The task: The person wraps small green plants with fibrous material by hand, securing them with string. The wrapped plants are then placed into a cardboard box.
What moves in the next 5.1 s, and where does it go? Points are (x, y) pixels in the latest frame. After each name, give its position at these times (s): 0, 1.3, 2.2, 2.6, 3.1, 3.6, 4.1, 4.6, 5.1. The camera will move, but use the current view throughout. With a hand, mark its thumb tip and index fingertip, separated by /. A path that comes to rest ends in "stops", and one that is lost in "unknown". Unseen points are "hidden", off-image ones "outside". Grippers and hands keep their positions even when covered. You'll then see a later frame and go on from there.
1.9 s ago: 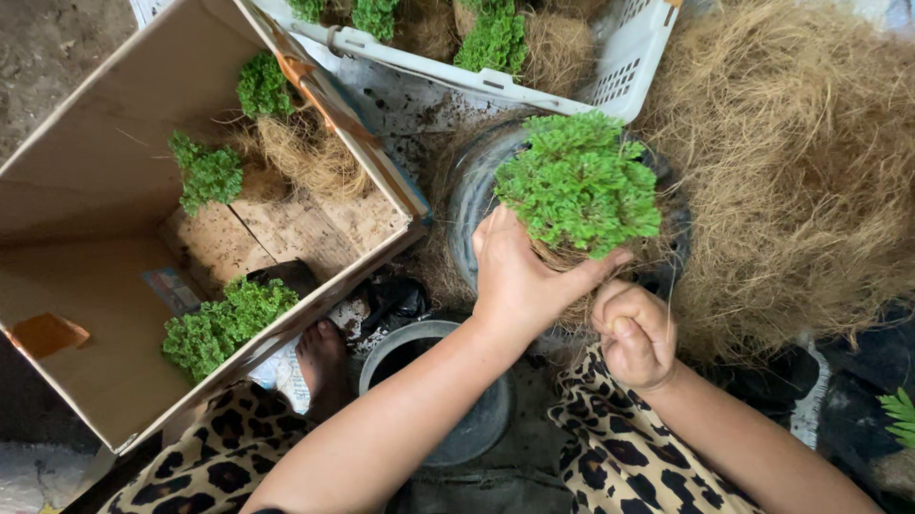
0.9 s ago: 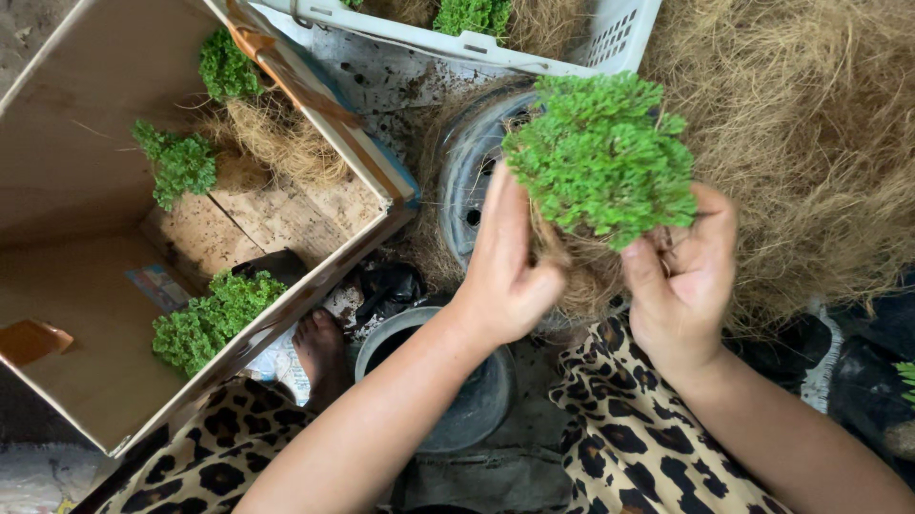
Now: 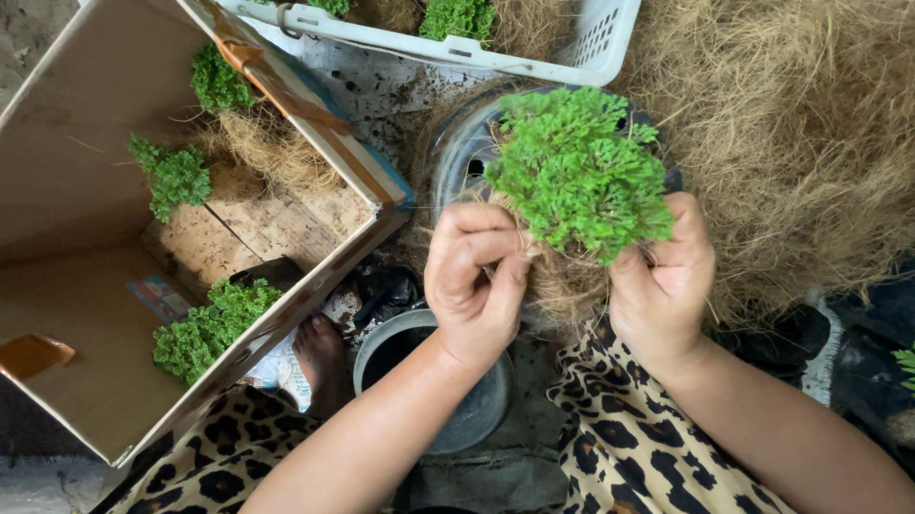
small green plant wrapped in coconut fiber: (578, 197) (578, 202) (581, 221) (573, 229) (569, 239) (565, 233) (548, 235) (566, 263) (552, 259)
left hand: (529, 249)/(521, 246) (553, 251)/(514, 173) (555, 267)/(543, 188) (560, 269)/(559, 192) (561, 273)/(564, 201) (586, 293)/(573, 198) (570, 288)/(566, 205) (582, 302)/(565, 189) (552, 250)/(555, 192)
right hand: (610, 238)/(632, 226) (600, 254)/(618, 210) (596, 262)/(615, 214) (587, 268)/(603, 226) (584, 268)/(594, 227) (585, 268)/(603, 223) (665, 275)/(693, 211) (541, 249)/(540, 196) (544, 251)/(549, 194)

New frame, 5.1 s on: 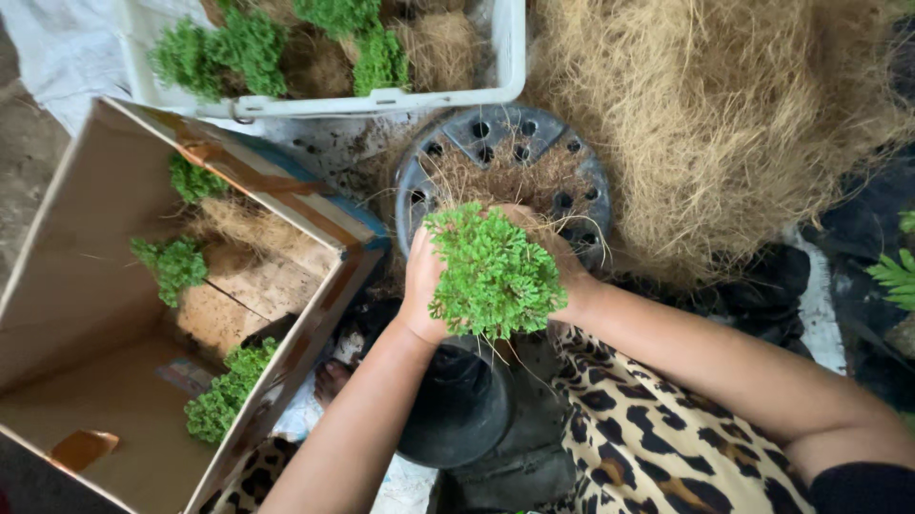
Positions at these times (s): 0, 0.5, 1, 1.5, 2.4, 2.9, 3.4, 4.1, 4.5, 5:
small green plant wrapped in coconut fiber: (493, 277) (496, 287) (513, 290) (517, 293) (532, 271) (533, 263) (535, 270) (468, 267) (396, 279) (362, 293)
left hand: (491, 269)/(479, 221) (519, 314)/(490, 231) (507, 306)/(482, 234) (494, 296)/(479, 240) (503, 320)/(450, 233) (491, 341)/(444, 221) (494, 322)/(462, 230) (469, 285)/(457, 227) (422, 332)/(418, 269) (378, 357)/(386, 261)
right hand: (486, 272)/(476, 223) (478, 286)/(481, 221) (480, 283)/(474, 235) (486, 276)/(475, 229) (515, 241)/(497, 211) (516, 250)/(496, 228) (518, 271)/(502, 234) (569, 249)/(541, 188) (559, 255)/(536, 250) (662, 214)/(641, 226)

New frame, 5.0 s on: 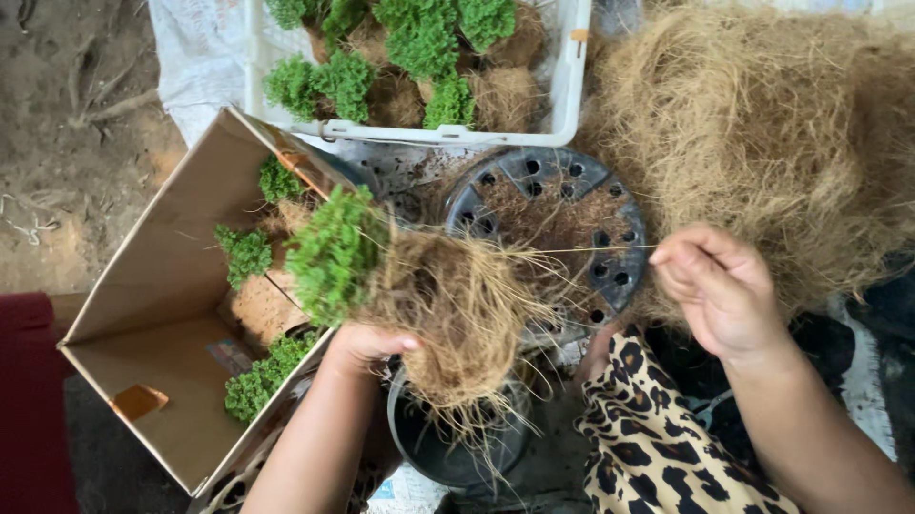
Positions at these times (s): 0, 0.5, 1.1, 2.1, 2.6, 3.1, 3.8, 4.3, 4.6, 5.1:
small green plant wrapped in coconut fiber: (407, 288) (413, 257) (468, 284) (488, 332) (514, 340) (491, 285) (452, 232) (489, 257) (490, 251) (491, 247)
left hand: (412, 345)/(432, 266) (434, 295)/(429, 258) (497, 337)/(479, 274) (482, 391)/(509, 329) (511, 408)/(534, 342) (512, 339)/(514, 321) (456, 239)/(459, 235) (519, 298)/(508, 266) (510, 294)/(489, 238) (508, 298)/(495, 241)
right hand: (688, 255)/(667, 263) (583, 368)/(573, 366) (520, 347)/(528, 333) (533, 290)/(534, 293) (561, 301)/(552, 287) (517, 318)/(522, 333) (521, 371)/(549, 376) (535, 372)/(556, 373) (530, 347)/(548, 337) (518, 301)/(525, 290)

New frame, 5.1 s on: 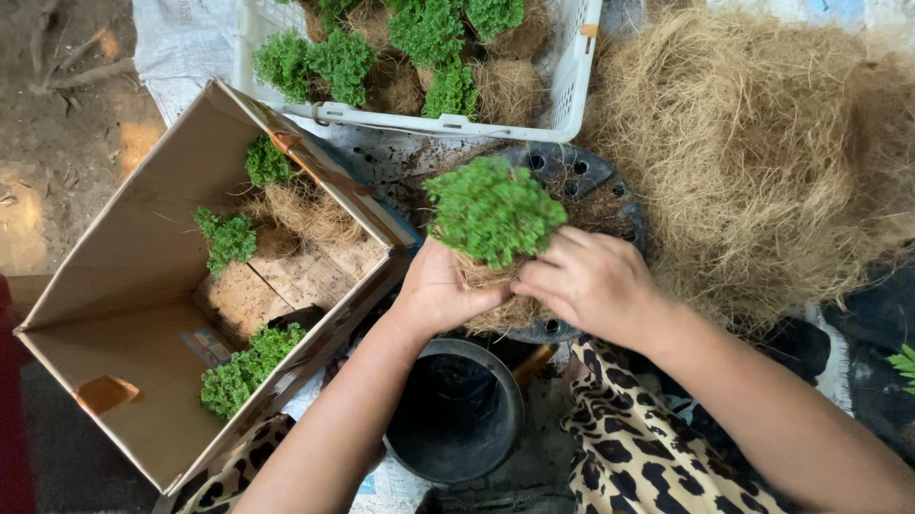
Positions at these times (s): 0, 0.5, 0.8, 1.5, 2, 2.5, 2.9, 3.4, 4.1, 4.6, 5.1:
small green plant wrapped in coconut fiber: (495, 236) (489, 234) (462, 238) (518, 395) (519, 327) (489, 390) (457, 422) (464, 436) (517, 413) (454, 255) (474, 262)
left hand: (509, 288)/(498, 229) (513, 291)/(495, 227) (472, 290)/(471, 242) (473, 443)/(528, 369) (509, 385)/(470, 310) (440, 434)/(444, 351) (384, 465)/(412, 378) (387, 480)/(425, 391) (464, 448)/(448, 369) (438, 313)/(398, 247) (471, 322)/(427, 238)
right hand: (521, 292)/(528, 280) (507, 271)/(523, 268) (609, 312)/(611, 320) (520, 262)/(524, 258) (551, 352)/(557, 344) (599, 296)/(599, 304) (640, 248)/(653, 257) (590, 263)/(586, 258) (499, 223)/(515, 231) (525, 399)/(507, 375) (504, 422)/(482, 410)

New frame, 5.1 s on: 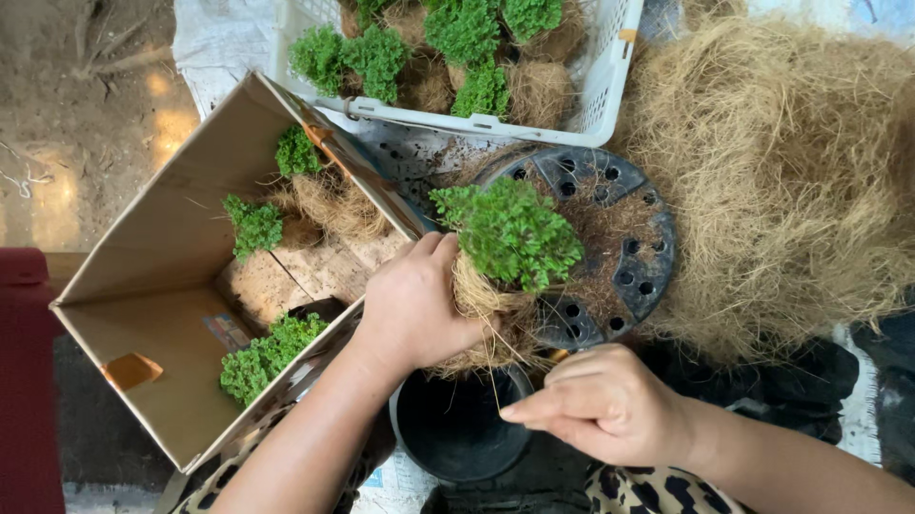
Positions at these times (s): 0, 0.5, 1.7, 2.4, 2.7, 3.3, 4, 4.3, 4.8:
small green plant wrapped in coconut fiber: (497, 264) (521, 265) (551, 374) (512, 280) (503, 277) (485, 309) (503, 320) (518, 319) (554, 313)
left hand: (492, 324)/(452, 238) (516, 322)/(473, 243) (528, 417)/(494, 350) (498, 338)/(447, 270) (492, 326)/(452, 275) (462, 349)/(493, 270) (483, 369)/(516, 306) (496, 369)/(526, 294) (543, 372)/(556, 287)
right hand: (523, 425)/(502, 412) (495, 427)/(475, 416) (533, 306)/(546, 304) (506, 397)/(471, 342) (537, 414)/(482, 387) (558, 298)/(593, 313) (547, 252)/(571, 284) (553, 249)/(575, 272) (540, 305)/(529, 308)

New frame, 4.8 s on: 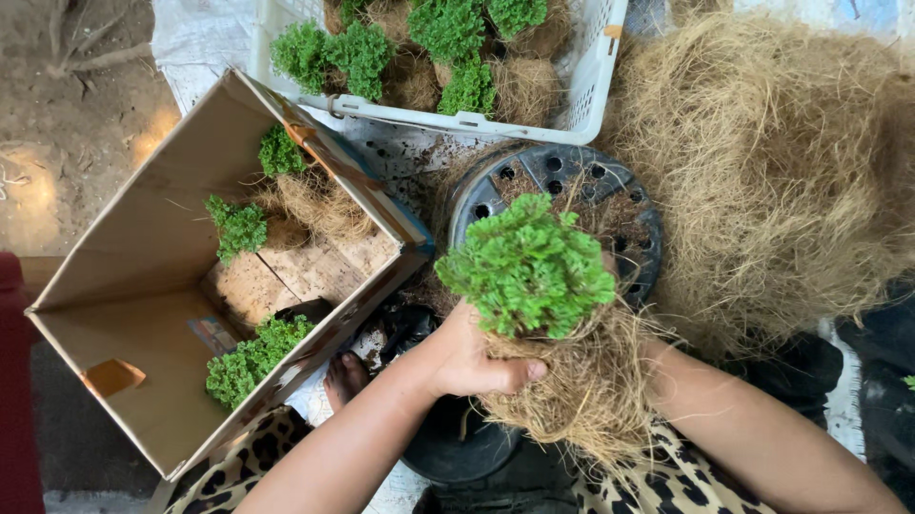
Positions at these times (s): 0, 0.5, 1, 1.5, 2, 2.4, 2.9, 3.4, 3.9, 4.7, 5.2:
small green plant wrapped in coconut fiber: (546, 314) (565, 321) (554, 295) (554, 296) (559, 296) (562, 289) (538, 278) (511, 273) (513, 275) (524, 291) (525, 287)
left hand: (535, 373)/(548, 287) (544, 386)/(556, 318) (553, 364)/(562, 299) (548, 368)/(563, 290) (557, 365)/(559, 286) (556, 348)/(546, 278) (552, 320)/(558, 266) (528, 318)/(537, 283) (532, 323)/(536, 279) (549, 297)/(549, 268) (543, 296)/(539, 269)
right hand: (532, 305)/(521, 307) (582, 233)/(574, 222) (595, 355)/(616, 332) (574, 352)/(571, 336) (562, 353)/(593, 330) (550, 343)/(585, 233) (531, 305)/(553, 240) (526, 292)/(552, 232) (538, 276)/(550, 226) (525, 323)/(555, 238) (534, 340)/(569, 233)

